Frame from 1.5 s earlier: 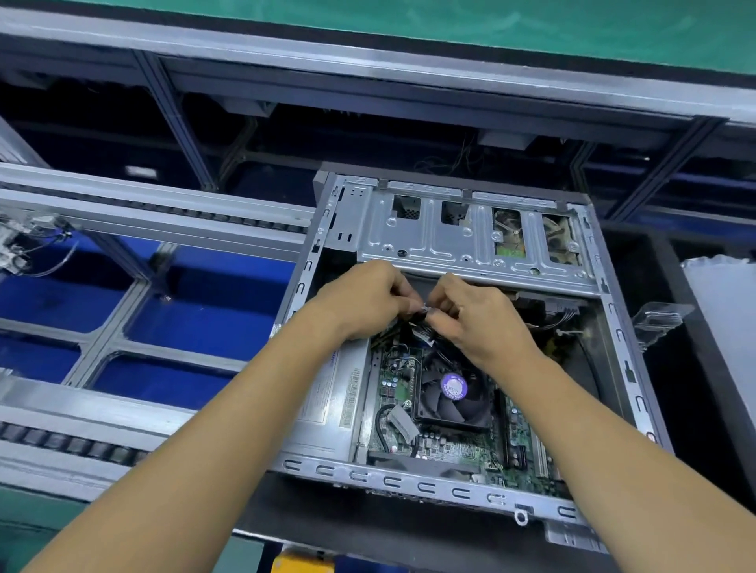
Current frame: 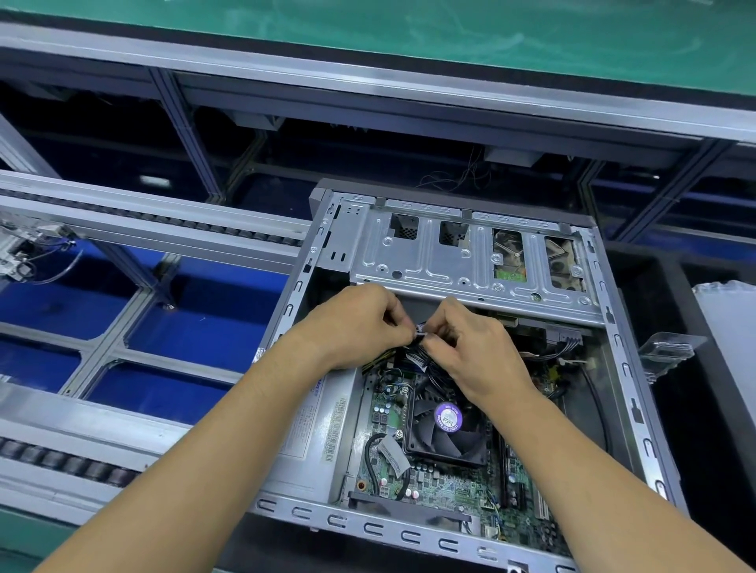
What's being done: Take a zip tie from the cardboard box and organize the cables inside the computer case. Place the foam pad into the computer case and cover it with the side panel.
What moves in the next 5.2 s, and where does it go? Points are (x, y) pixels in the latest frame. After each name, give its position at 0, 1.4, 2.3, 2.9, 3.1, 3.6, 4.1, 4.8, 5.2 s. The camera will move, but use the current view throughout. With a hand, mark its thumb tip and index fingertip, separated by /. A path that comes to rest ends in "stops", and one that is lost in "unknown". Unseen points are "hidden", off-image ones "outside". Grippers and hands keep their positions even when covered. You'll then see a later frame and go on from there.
bundle of black and yellow cables: (416, 347) (414, 339) (416, 325) (414, 327) (439, 324) stops
white foam pad: (735, 348) (735, 348) (735, 348) (735, 348) (735, 348) (735, 348) (735, 348) (754, 411) outside
left hand: (416, 333)/(410, 341) (421, 333)/(421, 321) (381, 320)/(390, 324) (395, 335)/(397, 312) (359, 331)/(333, 290) (327, 306)/(327, 288) (434, 300)/(386, 267) (737, 402)/(720, 343) outside
right hand: (426, 339)/(430, 331) (433, 326)/(424, 314) (440, 328)/(453, 316) (463, 347)/(468, 332) (513, 378)/(515, 342) (564, 413)/(569, 392) outside outside outside

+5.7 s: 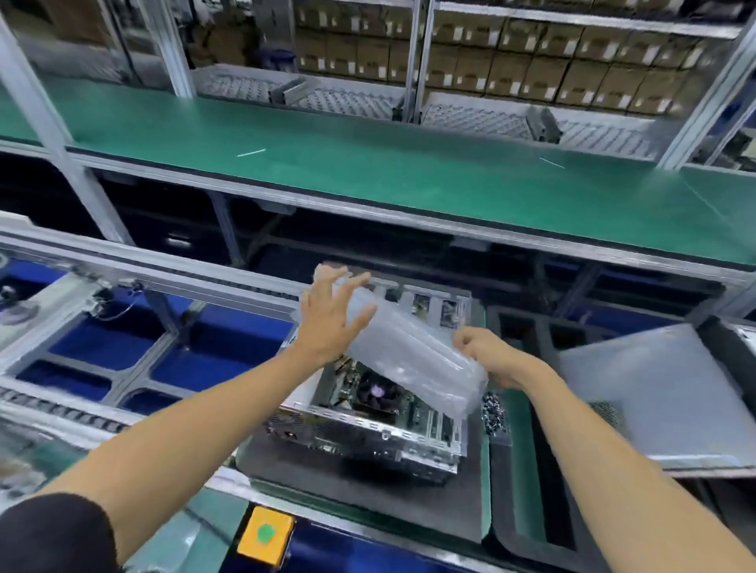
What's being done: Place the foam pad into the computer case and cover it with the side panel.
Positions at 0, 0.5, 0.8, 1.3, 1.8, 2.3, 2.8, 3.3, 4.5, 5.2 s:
white foam pad: (399, 346) (381, 361) (382, 365) (385, 371) (380, 378) (391, 381) (375, 370) (374, 363) (374, 363) hidden
gray metal side panel: (656, 398) (656, 398) (656, 398) (656, 398) (656, 398) (656, 398) (656, 398) (653, 408) (540, 270) (374, 352)
left hand: (370, 303)/(364, 278) (373, 353)/(361, 316) (368, 366)/(352, 328) (373, 364)/(348, 339) (368, 370)/(355, 329) (374, 369)/(376, 330) (439, 399)/(422, 366) (496, 385)/(481, 363) (531, 279)/(524, 277) (407, 435)/(390, 446)
right hand: (468, 361)/(466, 356) (391, 381)/(397, 344) (397, 388)/(393, 347) (386, 377)/(404, 350) (387, 419)/(412, 361) (420, 380)/(425, 349) (689, 446)/(741, 486) (703, 463)/(725, 477) (597, 378)/(608, 386) (451, 418)/(463, 394)

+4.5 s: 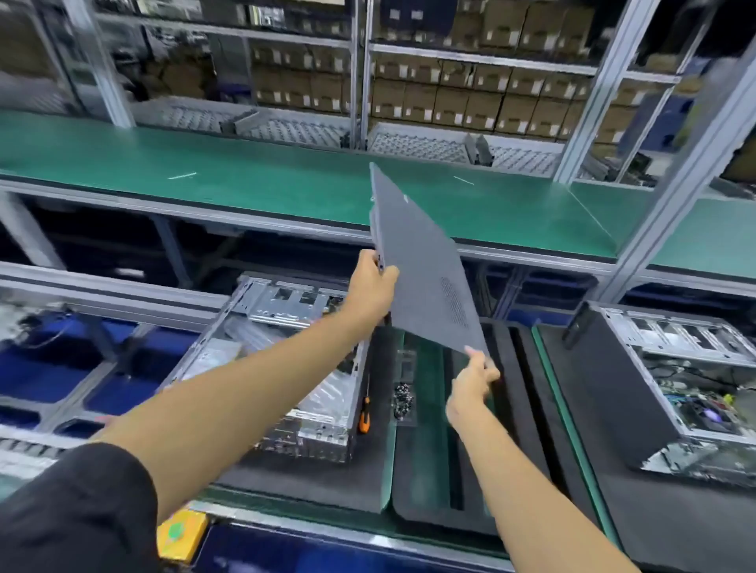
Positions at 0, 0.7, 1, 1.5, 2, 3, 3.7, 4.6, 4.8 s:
gray metal side panel: (423, 266) (289, 347) (292, 348) (298, 348) (293, 347) (287, 348) stops
left hand: (389, 267)/(384, 266) (293, 411)/(282, 425) (304, 420)/(293, 433) (209, 421)/(247, 376) (181, 396)/(237, 384) (200, 405)/(196, 341) (191, 400)/(203, 348) (236, 378)/(248, 352) (292, 356)/(295, 337)
right hand: (462, 351)/(478, 360) (340, 397)/(355, 377) (337, 400)/(353, 371) (326, 390)/(348, 364) (322, 391)/(346, 365) (309, 429)/(323, 370) (317, 425)/(330, 373) (351, 429)/(360, 385) (397, 435)/(408, 415)

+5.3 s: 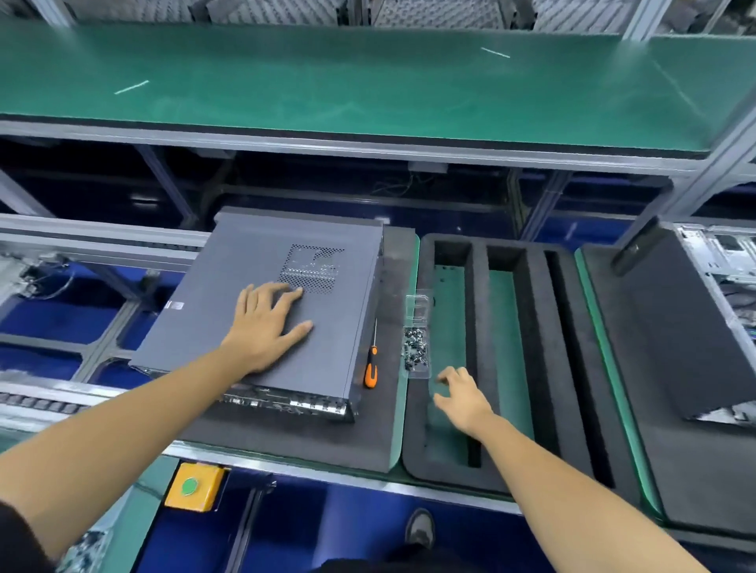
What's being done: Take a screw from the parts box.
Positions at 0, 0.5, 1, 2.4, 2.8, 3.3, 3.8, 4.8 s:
left hand: (307, 320)/(303, 295) (398, 342)/(406, 339) (415, 338)/(419, 336) (416, 343)/(417, 337) (397, 335)/(400, 336) (415, 342)/(410, 339) (399, 336)/(406, 335) (400, 339)/(405, 341)
right hand: (436, 395)/(439, 381) (441, 384)/(437, 354) (441, 387)/(428, 349) stops

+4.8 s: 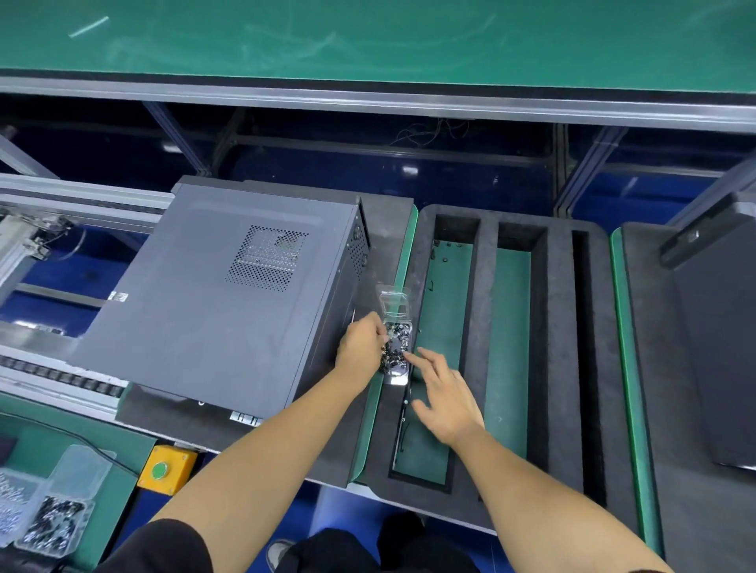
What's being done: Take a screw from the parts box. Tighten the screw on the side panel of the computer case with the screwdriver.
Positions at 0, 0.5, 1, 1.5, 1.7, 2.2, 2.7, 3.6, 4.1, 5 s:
orange and black screwdriver: hidden (342, 360) (340, 363) (307, 417) (288, 447) (179, 560) outside (174, 564) (222, 525) (232, 516)
small metal screw: (385, 338) (352, 284) (266, 313) (214, 364) (195, 384) (231, 447) (209, 449) (227, 441) (263, 427) (269, 419)
left hand: (375, 338)/(381, 341) (340, 293)/(347, 289) (262, 313)/(258, 312) (213, 361)/(204, 364) (193, 384)/(193, 384) (220, 447)/(225, 443) (201, 454)/(222, 449) (221, 443)/(238, 442) (260, 428)/(273, 434) (267, 418)/(279, 429)
right hand: (419, 402)/(407, 355) (345, 396)/(348, 370) (342, 386)/(341, 359) (324, 421)/(323, 426) (308, 468)/(298, 464) outside outside outside (238, 536)/(223, 560) (248, 531)/(237, 549)

